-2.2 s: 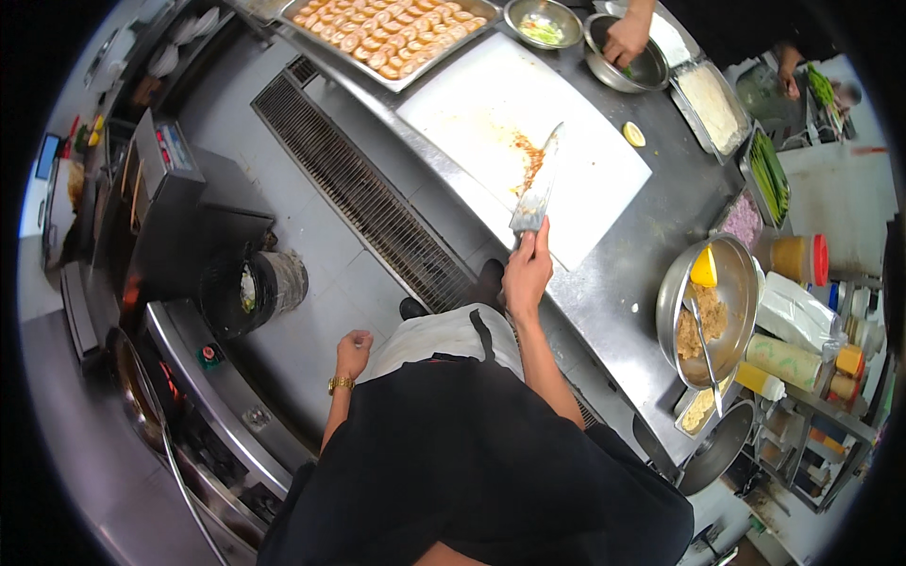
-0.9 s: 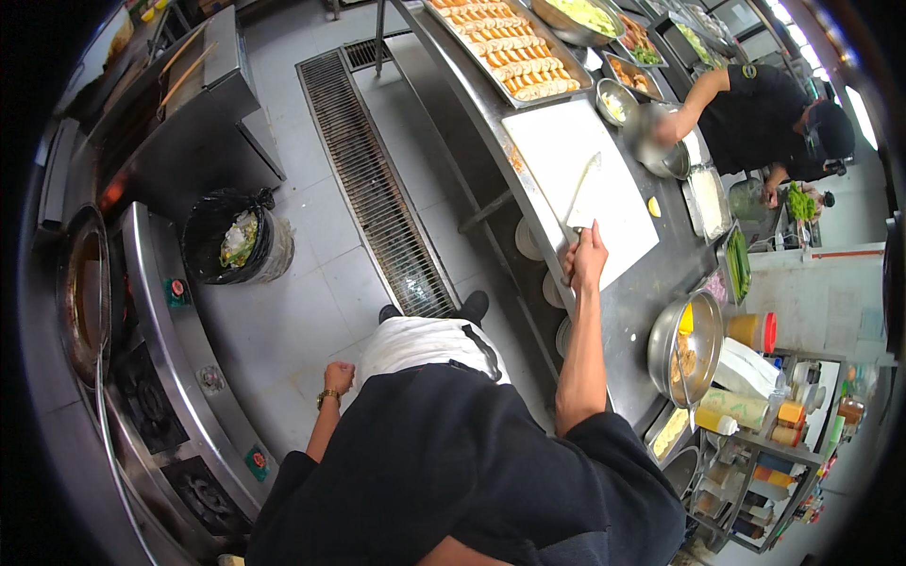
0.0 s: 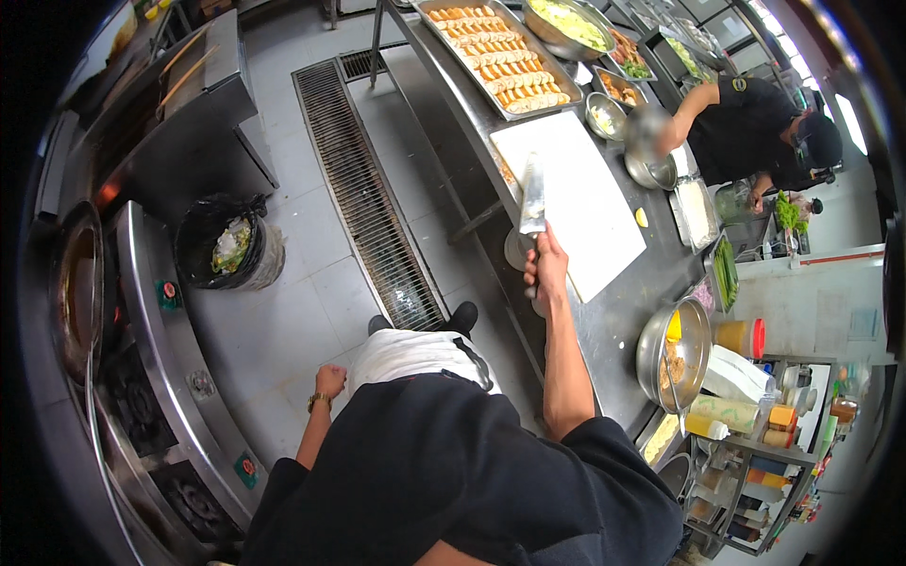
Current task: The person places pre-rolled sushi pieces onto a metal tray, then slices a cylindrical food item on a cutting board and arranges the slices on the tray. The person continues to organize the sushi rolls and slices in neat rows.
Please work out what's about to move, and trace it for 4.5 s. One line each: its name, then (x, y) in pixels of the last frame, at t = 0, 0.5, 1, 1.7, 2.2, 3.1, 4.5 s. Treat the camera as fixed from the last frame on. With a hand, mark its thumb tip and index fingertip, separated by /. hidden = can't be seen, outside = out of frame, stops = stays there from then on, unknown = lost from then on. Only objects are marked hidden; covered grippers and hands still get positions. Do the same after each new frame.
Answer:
large chef's knife with dark handle: (534, 207) (544, 202) (458, 218) (598, 262) (603, 250) stops
left hand: (345, 368)/(342, 372) (335, 368)/(335, 372) (335, 371)/(337, 378) (338, 383)/(335, 389) (350, 270)/(345, 273) (346, 102)/(338, 110) (473, 26)/(471, 27)
right hand: (539, 233)/(542, 220) (539, 223)/(542, 217) (467, 252)/(469, 236) (593, 297)/(596, 294) (593, 291)/(608, 284) (595, 190)/(598, 194) (460, 206)/(454, 209)

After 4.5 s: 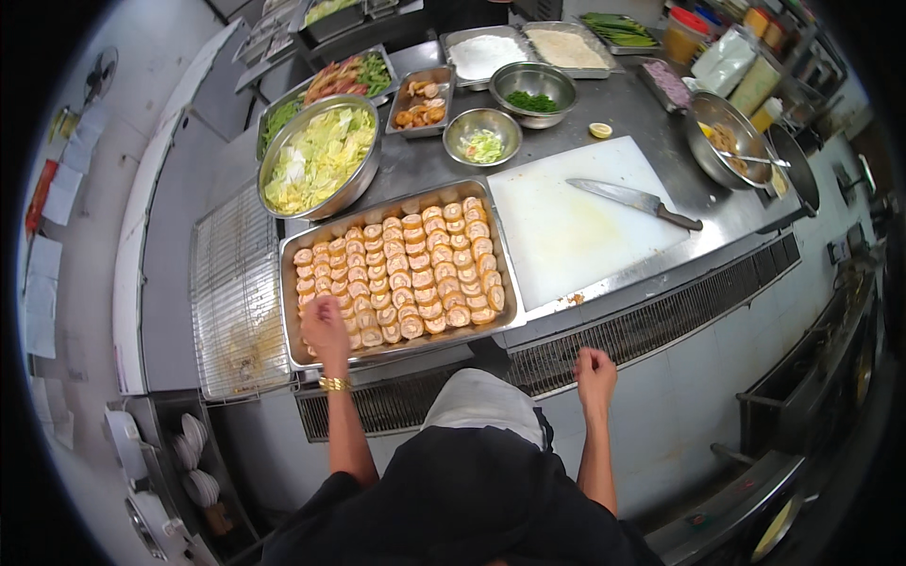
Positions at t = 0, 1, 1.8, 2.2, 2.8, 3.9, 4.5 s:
left hand: (332, 299)/(331, 300) (429, 297)/(426, 295) (384, 217)/(382, 216) (441, 271)/(439, 271) (571, 390)/(570, 387) (530, 361)/(525, 360) (570, 400)/(568, 405)
right hand: (583, 349)/(579, 351) (575, 399)/(571, 396) (498, 389)/(497, 387) (503, 386)/(503, 387) (555, 422)/(551, 421) (837, 437)/(847, 416) (775, 202)/(772, 193)

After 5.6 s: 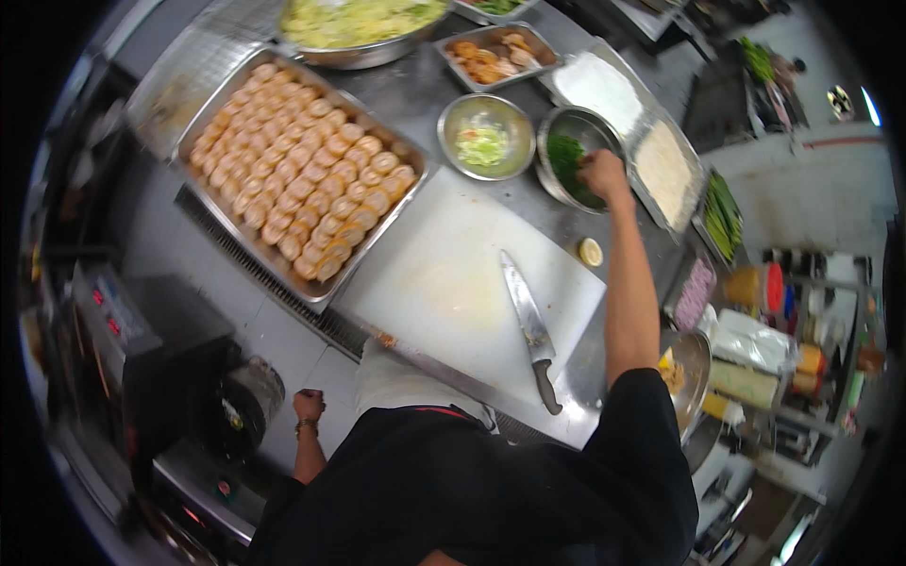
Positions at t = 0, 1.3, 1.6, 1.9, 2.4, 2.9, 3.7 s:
pinch of chopped green herbs: hidden (589, 169) (616, 164) (478, 138) (382, 149) (397, 179) (357, 119)
left hand: (320, 392)/(321, 395) (314, 352)/(315, 357) (317, 346)/(314, 353) (310, 370)/(309, 374) (335, 421)/(336, 426) (254, 373)/(254, 377) (240, 368)/(238, 374)
right hand: (581, 175)/(582, 163) (584, 169)/(582, 162) (619, 143)/(614, 147) (472, 123)/(469, 130) (372, 130)/(367, 138) (393, 158)/(390, 164) (352, 106)/(348, 116)

